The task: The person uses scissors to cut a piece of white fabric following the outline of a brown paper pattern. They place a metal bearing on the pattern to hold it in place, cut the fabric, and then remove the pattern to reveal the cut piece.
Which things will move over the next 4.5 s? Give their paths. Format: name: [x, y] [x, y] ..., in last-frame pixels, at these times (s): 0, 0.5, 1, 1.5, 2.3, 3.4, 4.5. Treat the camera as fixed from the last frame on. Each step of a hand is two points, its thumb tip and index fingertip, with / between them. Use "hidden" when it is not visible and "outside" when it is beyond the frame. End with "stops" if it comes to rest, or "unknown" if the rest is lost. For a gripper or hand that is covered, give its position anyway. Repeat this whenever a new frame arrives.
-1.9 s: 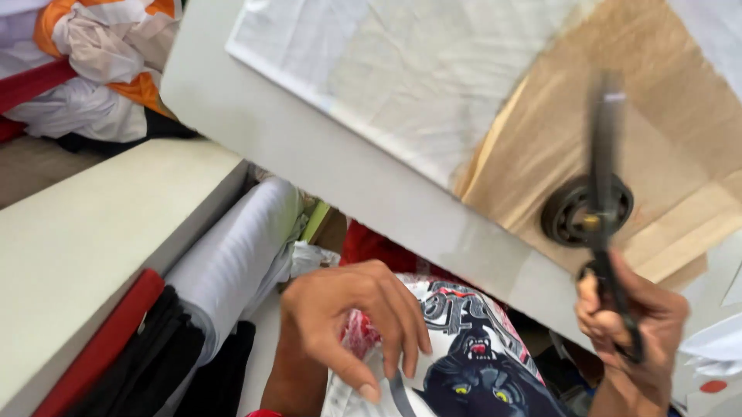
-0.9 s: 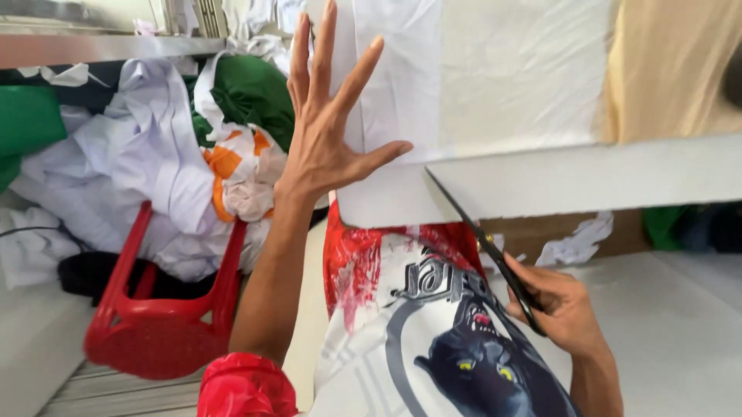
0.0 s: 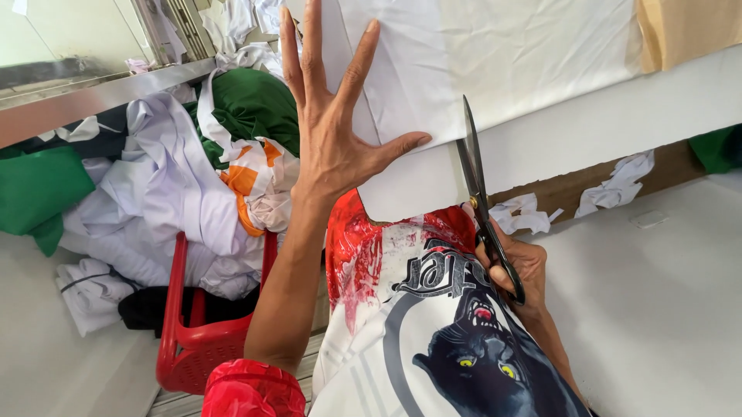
black tailor's scissors: [479, 202] [480, 204] [478, 189] [472, 170] [472, 145] [464, 96] [465, 31]
right hand: [493, 269]/[486, 215] [490, 271]/[481, 228] [484, 258]/[489, 206] [482, 243]/[483, 189] [487, 220]/[482, 170] [474, 179]/[476, 124] [488, 123]/[479, 72]

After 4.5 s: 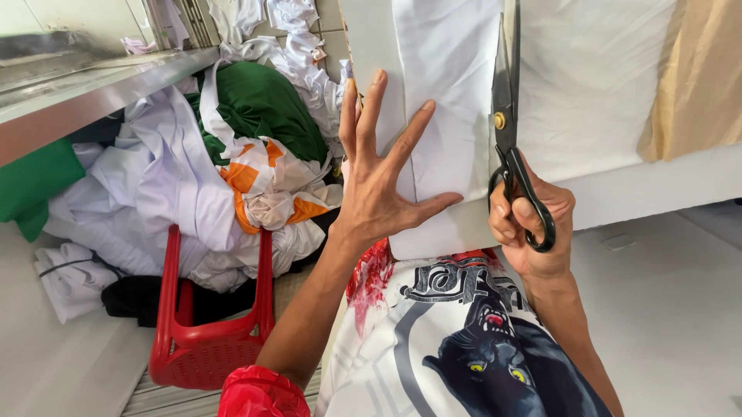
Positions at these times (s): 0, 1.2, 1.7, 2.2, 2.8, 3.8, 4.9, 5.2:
black tailor's scissors: [504, 120] [465, 159] [607, 200] [717, 245] outside outside outside outside
white fabric strip: [450, 98] [372, 88] hidden hidden hidden hidden hidden hidden
large brown paper pattern: [701, 75] [701, 75] [701, 75] [701, 75] [701, 75] [701, 75] [701, 75] outside
left hand: [465, 193]/[429, 110] [353, 159]/[343, 160] [283, 93]/[273, 87] unknown
right hand: [518, 206]/[512, 155] [470, 236]/[485, 185] [551, 266]/[597, 225] [641, 288]/[692, 260] outside outside outside outside

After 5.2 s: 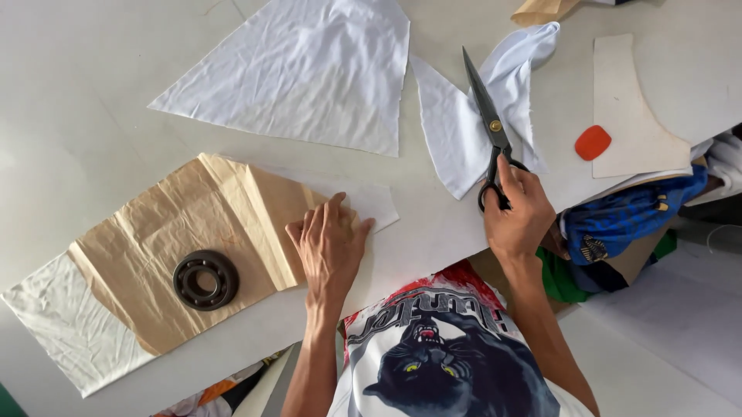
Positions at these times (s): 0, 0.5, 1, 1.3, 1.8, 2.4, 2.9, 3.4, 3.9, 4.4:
large brown paper pattern: [203, 246] [195, 247] [176, 254] [163, 257] stops
small brown paper pattern: [543, 10] [543, 10] [536, 14] outside [394, 163] [358, 174] [342, 198] [330, 179] [320, 177] [327, 179]
left hand: [372, 222]/[347, 203] [256, 265]/[246, 255] [170, 288]/[151, 291] [256, 226]/[243, 221] [379, 163]/[377, 152] [327, 215]/[327, 182] [315, 213]/[308, 206] [304, 196]/[295, 183] [295, 191]/[288, 176] [301, 199]/[292, 181]
right hand: [491, 185]/[499, 161] [497, 177]/[509, 151] outside/[591, 30] outside [429, 172]/[421, 177] [394, 197]/[391, 194] [359, 180]/[361, 166] [363, 162]/[363, 160] [350, 181]/[337, 149] [357, 184]/[349, 139]

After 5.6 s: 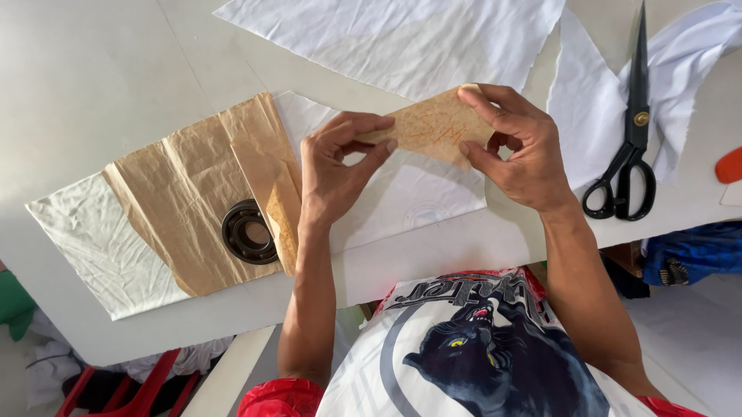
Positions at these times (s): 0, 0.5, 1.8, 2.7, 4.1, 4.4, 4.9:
small brown paper pattern: [438, 125] [430, 71] [424, 66] [427, 70] [436, 71] stops
left hand: [393, 141]/[391, 122] [372, 68]/[376, 63] [378, 67]/[375, 59] [386, 75]/[380, 68] [429, 90]/[420, 77] stops
right hand: [461, 142]/[462, 93] [448, 83]/[455, 38] [453, 85]/[453, 93] [455, 105]/[450, 111] [452, 30]/[473, 41] [446, 30]/[481, 37] [456, 30]/[478, 40]

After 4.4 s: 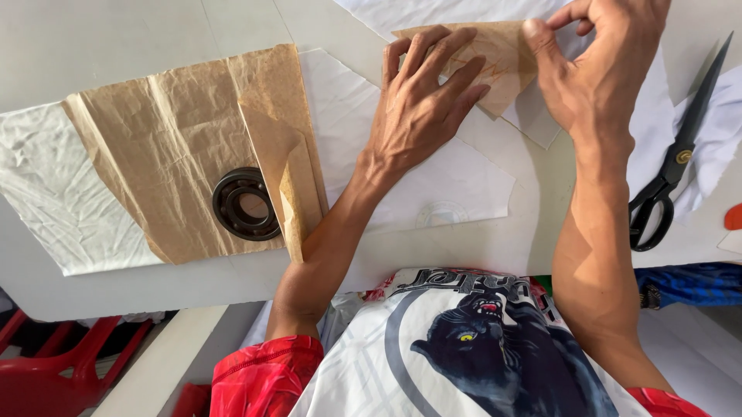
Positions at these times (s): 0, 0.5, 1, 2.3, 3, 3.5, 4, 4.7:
small brown paper pattern: [496, 60] [495, 57] [494, 56] [496, 54] [490, 53] [480, 57] stops
left hand: [486, 81]/[479, 65] [483, 79]/[480, 65] [479, 77]/[480, 68] [478, 77]/[479, 64] [448, 52]/[456, 41] [406, 38]/[390, 47] [405, 37]/[395, 48] [407, 41]/[396, 48]
right hand: [524, 17]/[555, 33] [530, 18]/[548, 35] [531, 16]/[548, 38] [501, 84]/[515, 71] [497, 85]/[507, 66] [499, 87]/[504, 72] stops

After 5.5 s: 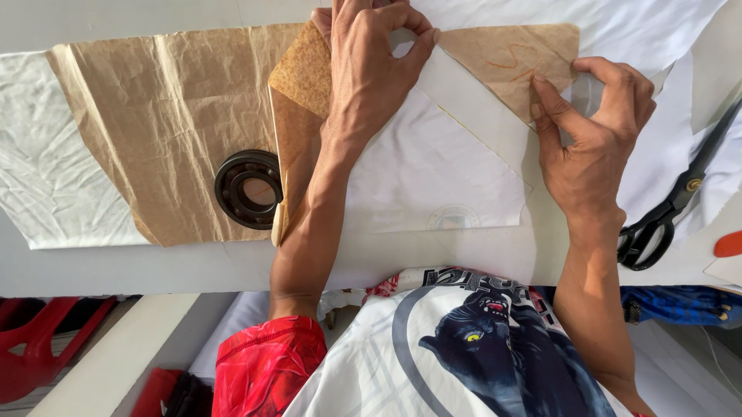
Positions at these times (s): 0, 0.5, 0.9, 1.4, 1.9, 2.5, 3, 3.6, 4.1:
black tailor's scissors: [692, 185] [692, 185] [692, 185] [692, 185] [692, 185] [692, 185] [692, 185] [692, 185] [704, 215]
small brown paper pattern: [516, 60] [516, 60] [515, 61] [511, 60] [534, 56] [514, 52] [520, 57] [526, 61] [526, 61]
left hand: [437, 31]/[426, 40] [435, 32]/[424, 39] [428, 32]/[423, 34] [424, 28]/[419, 31] [521, 85]/[538, 69] [518, 90]/[554, 55] [524, 100]/[561, 64] [528, 104]/[571, 66] [523, 105]/[565, 69]
right hand: [538, 88]/[533, 79] [537, 91]/[533, 74] [547, 96]/[532, 77] [544, 86]/[530, 80] [546, 84]/[533, 87] [540, 93]/[538, 72] [543, 102]/[555, 85] [631, 247]/[657, 228] [620, 271]/[693, 251]

